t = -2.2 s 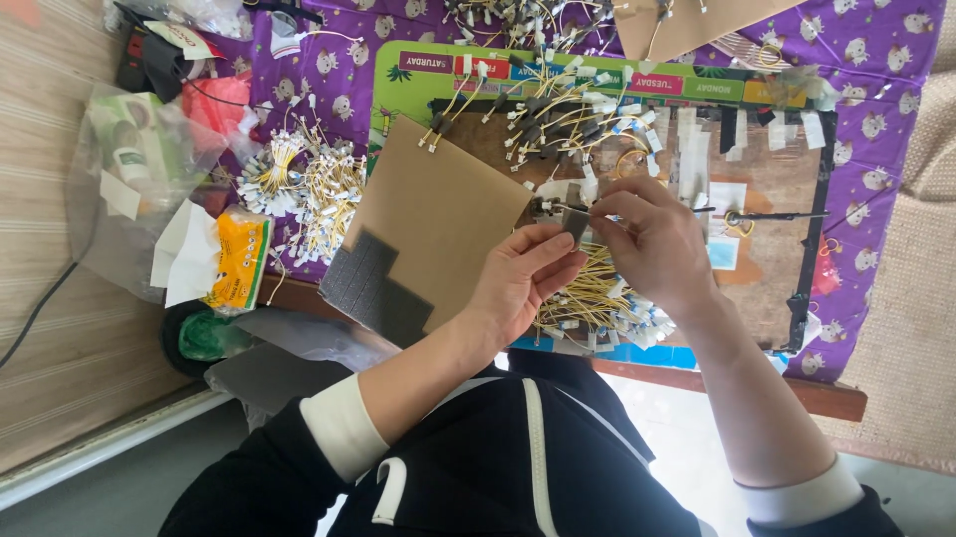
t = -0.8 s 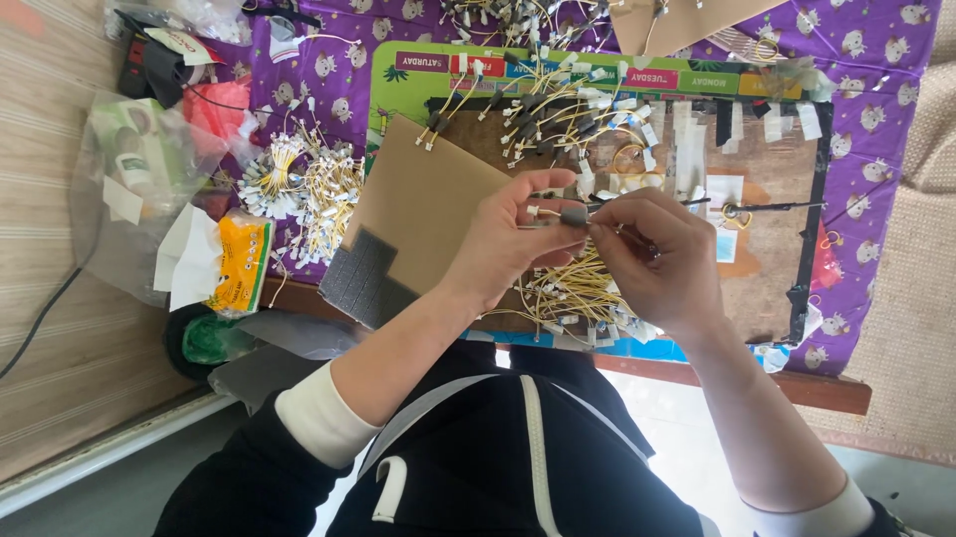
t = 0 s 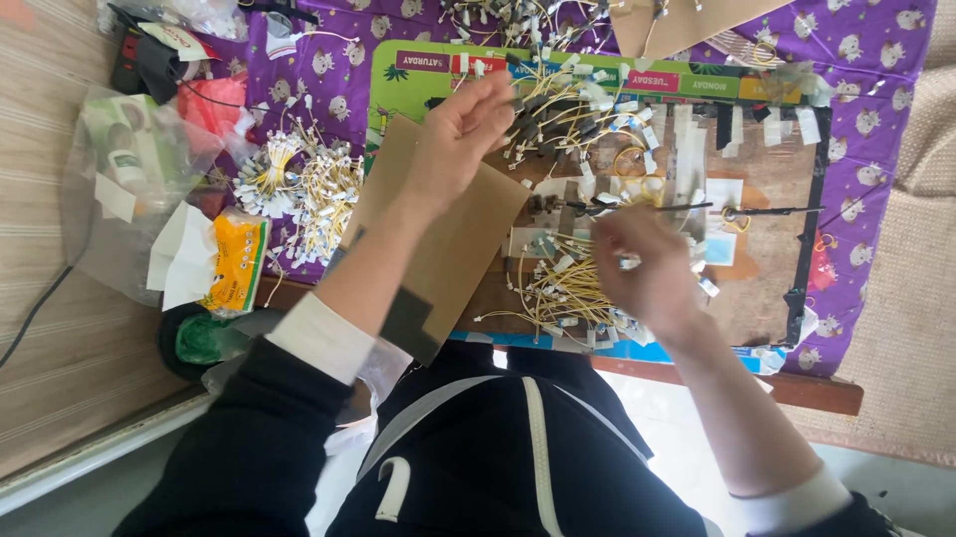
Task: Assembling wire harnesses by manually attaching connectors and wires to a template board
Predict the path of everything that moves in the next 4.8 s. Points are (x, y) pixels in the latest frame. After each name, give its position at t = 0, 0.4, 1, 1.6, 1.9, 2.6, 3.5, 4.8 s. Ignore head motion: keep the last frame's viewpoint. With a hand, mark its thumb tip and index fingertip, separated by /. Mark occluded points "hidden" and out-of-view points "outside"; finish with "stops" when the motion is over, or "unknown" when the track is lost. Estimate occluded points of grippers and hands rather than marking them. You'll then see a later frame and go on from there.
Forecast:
gray foam pad: hidden hidden (411, 248) (574, 217) (577, 215) (588, 208) (582, 242) hidden
yellow wire with white connectors: hidden hidden (571, 203) (574, 202) (577, 202) (583, 223) (573, 240) hidden
left hand: (514, 115)/(511, 75) (384, 283)/(399, 250) (414, 256)/(401, 253) (571, 234)/(565, 224) (573, 227)/(567, 222) (527, 150)/(603, 208) (587, 259)/(605, 216) (378, 272)/(361, 251)
right hand: (608, 236)/(590, 243) (583, 247)/(587, 244) (586, 208)/(574, 214) (602, 210)/(594, 207) (601, 210)/(594, 208) (605, 221)/(604, 230) (609, 244)/(601, 252) (636, 231)/(622, 213)

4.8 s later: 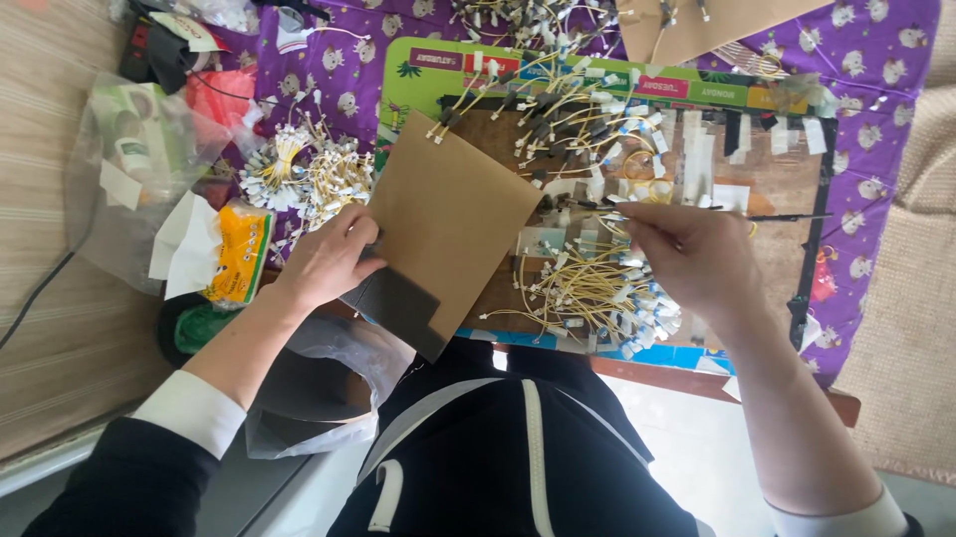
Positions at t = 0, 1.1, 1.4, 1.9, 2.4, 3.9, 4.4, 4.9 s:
gray foam pad: (367, 251) (506, 210) (507, 211) (574, 222) (579, 214) (584, 205) (588, 240) (575, 220)
yellow wire with white connectors: (600, 206) (580, 198) (577, 197) (578, 204) (582, 198) (578, 199) (588, 230) (564, 226)
left hand: (383, 265)/(367, 243) (534, 214)/(522, 201) (533, 215)/(523, 203) (569, 236)/(560, 225) (574, 225)/(565, 220) (579, 212)/(570, 230) (590, 240)/(598, 212) (541, 199)/(567, 173)
right hand: (643, 230)/(630, 211) (630, 202)/(614, 200) (629, 212)/(607, 207) (616, 212)/(610, 170) (612, 219)/(606, 183) (608, 209)/(604, 211) (610, 224)/(603, 225) (600, 239)/(593, 240)

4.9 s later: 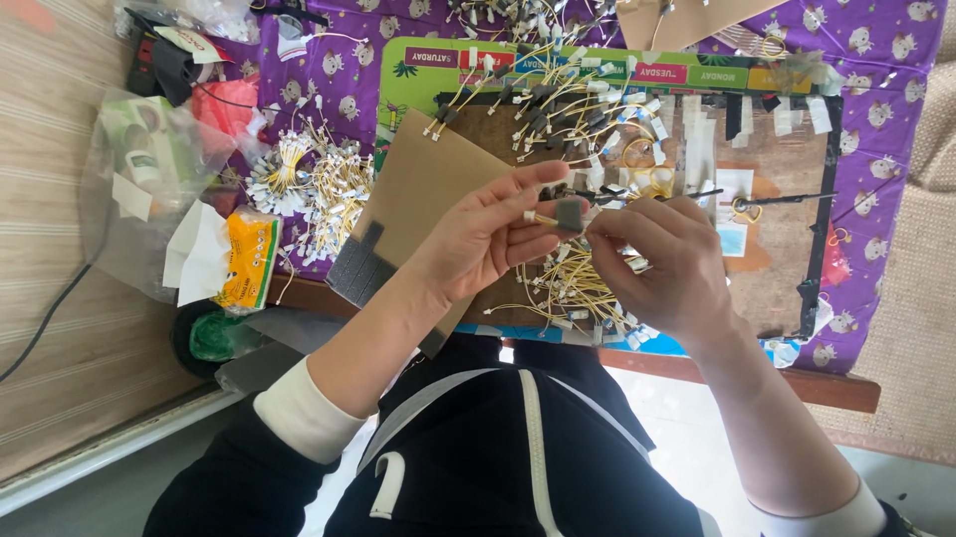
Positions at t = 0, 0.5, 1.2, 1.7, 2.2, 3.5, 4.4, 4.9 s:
gray foam pad: (569, 215) (558, 247) hidden hidden hidden hidden hidden hidden
yellow wire with white connectors: (559, 221) (552, 247) hidden hidden hidden hidden hidden hidden
gray foam pad: hidden hidden hidden hidden hidden (580, 206) (582, 183) (578, 223)
yellow wire with white connectors: hidden hidden hidden (583, 202) (565, 193) (578, 191) (580, 203) (569, 222)
left hand: (534, 195)/(560, 168) (564, 264)/(582, 220) (365, 255)/(384, 225) (370, 254)/(364, 241) (368, 265)/(369, 249) (574, 222)/(564, 218) (540, 160)/(595, 192) (590, 239)/(573, 184)
right hand: (595, 232)/(588, 234) (579, 249)/(568, 260) (565, 273)/(547, 274) (601, 204)/(591, 200) (584, 198)/(572, 204) (607, 200)/(599, 197) (620, 198)/(603, 207) (606, 222)/(600, 227)

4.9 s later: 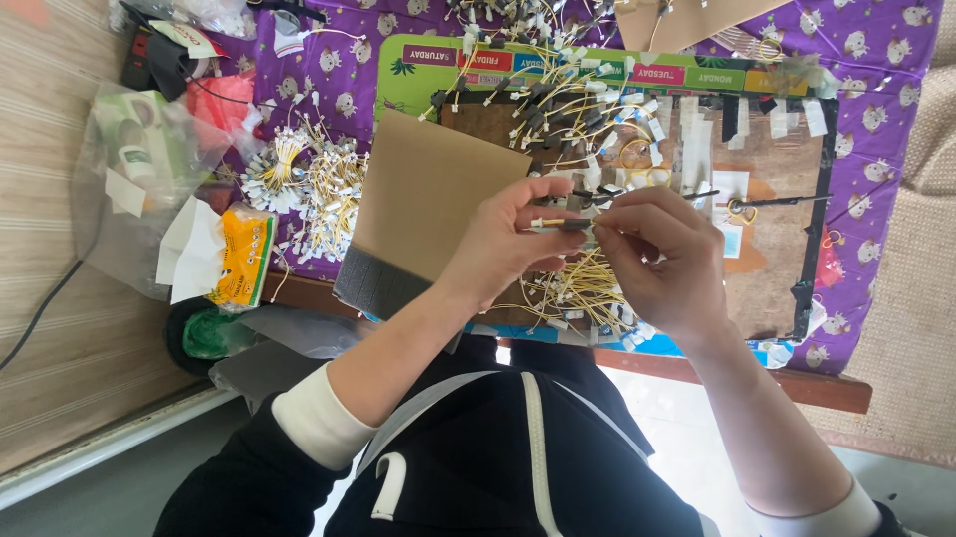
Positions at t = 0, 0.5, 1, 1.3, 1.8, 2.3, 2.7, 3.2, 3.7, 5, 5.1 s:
gray foam pad: (575, 224) (562, 216) (573, 229) (576, 236) (451, 95) hidden hidden hidden hidden hidden hidden
yellow wire with white connectors: (566, 222) (552, 226) (570, 229) (573, 236) (454, 86) hidden hidden hidden hidden hidden hidden
gray foam pad: hidden hidden hidden hidden hidden hidden (425, 303) (571, 211) (577, 198) (590, 229) (588, 230)
yellow wire with white connectors: hidden hidden hidden hidden hidden (590, 229) (573, 196) (572, 193) (571, 192) (585, 227) (578, 229)
left hand: (586, 240)/(569, 185) (533, 193)/(555, 185) (561, 236)/(578, 187) (581, 247)/(606, 223) (465, 153)/(461, 111) (434, 315)/(441, 297) (442, 312)/(434, 294) (567, 229)/(556, 225) (577, 202)/(563, 216) (581, 227)/(595, 175) (591, 246)/(606, 189)
right hand: (602, 223)/(596, 227) (585, 221)/(574, 230) (589, 234)/(586, 240) (595, 235)/(583, 254) (587, 265)/(570, 257) (591, 238)/(587, 234) (588, 200)/(578, 203) (598, 201)/(598, 179) (601, 201)/(594, 195) (610, 237)/(603, 237) (611, 232)/(602, 237)

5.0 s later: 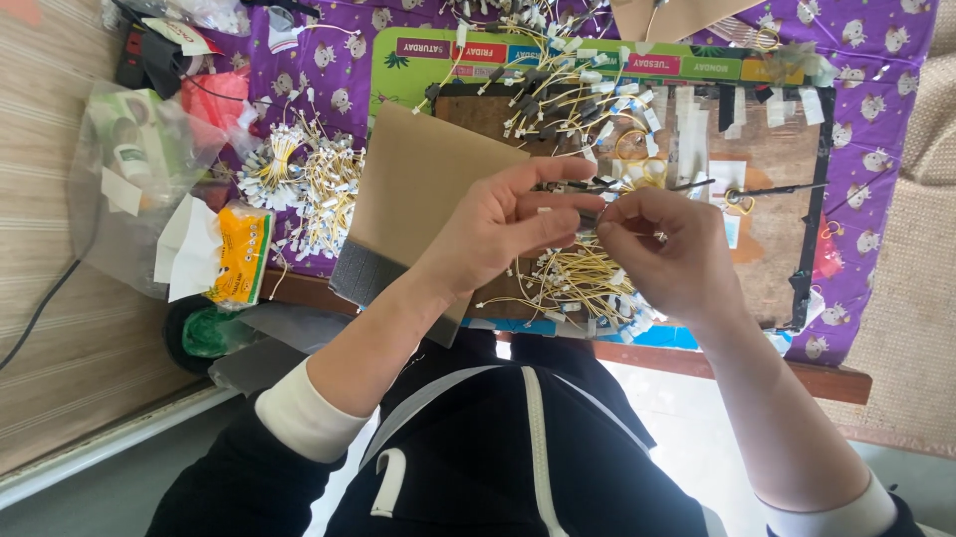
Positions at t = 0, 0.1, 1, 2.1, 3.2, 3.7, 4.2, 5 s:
gray foam pad: hidden hidden hidden (451, 268) (577, 198) (577, 206) (572, 203) (520, 164)
yellow wire with white connectors: hidden hidden (584, 219) (573, 186) (572, 183) (574, 216) (565, 212) (525, 181)
left hand: (578, 218)/(592, 166) (588, 238)/(603, 180) (418, 299)/(430, 281) (468, 291)/(454, 265) (583, 197)/(568, 207) (565, 188)/(588, 203) (552, 188)/(562, 163) (529, 178)/(546, 156)
right hand: (608, 229)/(601, 230) (609, 225)/(599, 230) (596, 233)/(594, 226) (593, 200)/(590, 175) (605, 189)/(596, 187) (599, 218)/(589, 221) (592, 222)/(590, 223) (599, 216)/(583, 212)

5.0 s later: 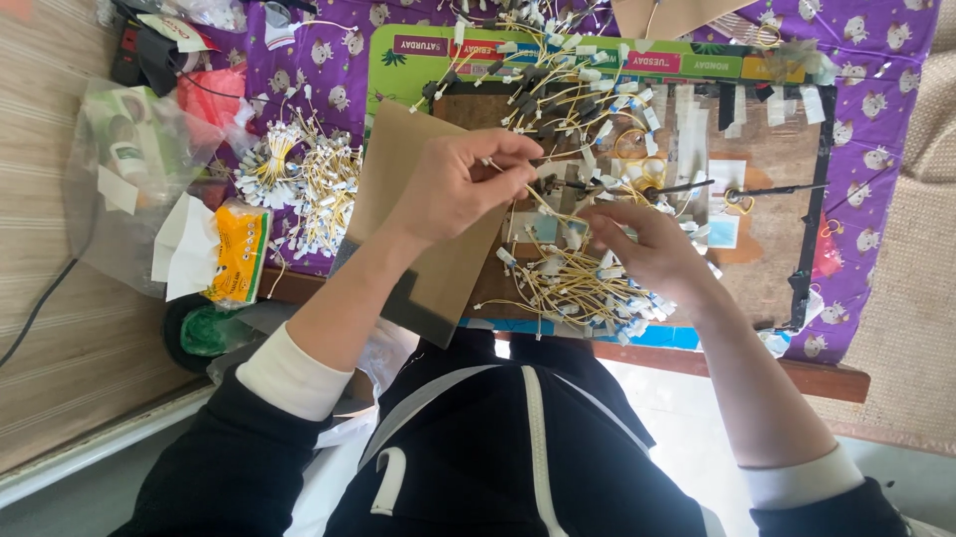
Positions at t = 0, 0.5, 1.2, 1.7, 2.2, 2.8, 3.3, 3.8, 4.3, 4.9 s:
gray foam pad: hidden hidden hidden (405, 288) (465, 245) (503, 146) (521, 142) (522, 170) (570, 196) (574, 188)
yellow wire with white connectors: hidden (585, 221) (556, 185) (561, 185) (553, 183) (567, 182) stops
left hand: (524, 179)/(541, 156) (484, 96)/(499, 83) (393, 310)/(405, 289) (407, 313)/(406, 297) (461, 261)/(448, 256) (513, 164)/(500, 146) (539, 169)/(515, 132) (535, 197)/(517, 175) (573, 202)/(560, 203) (553, 186)/(581, 204)
right hand: (596, 216)/(580, 212) (616, 226)/(607, 229) (578, 185)/(573, 183) (572, 185)/(569, 189) (566, 184)/(577, 205) (597, 179)/(585, 188) (593, 180)/(578, 192) (591, 191)/(593, 173) (594, 189)/(588, 172) (601, 184)/(595, 183)

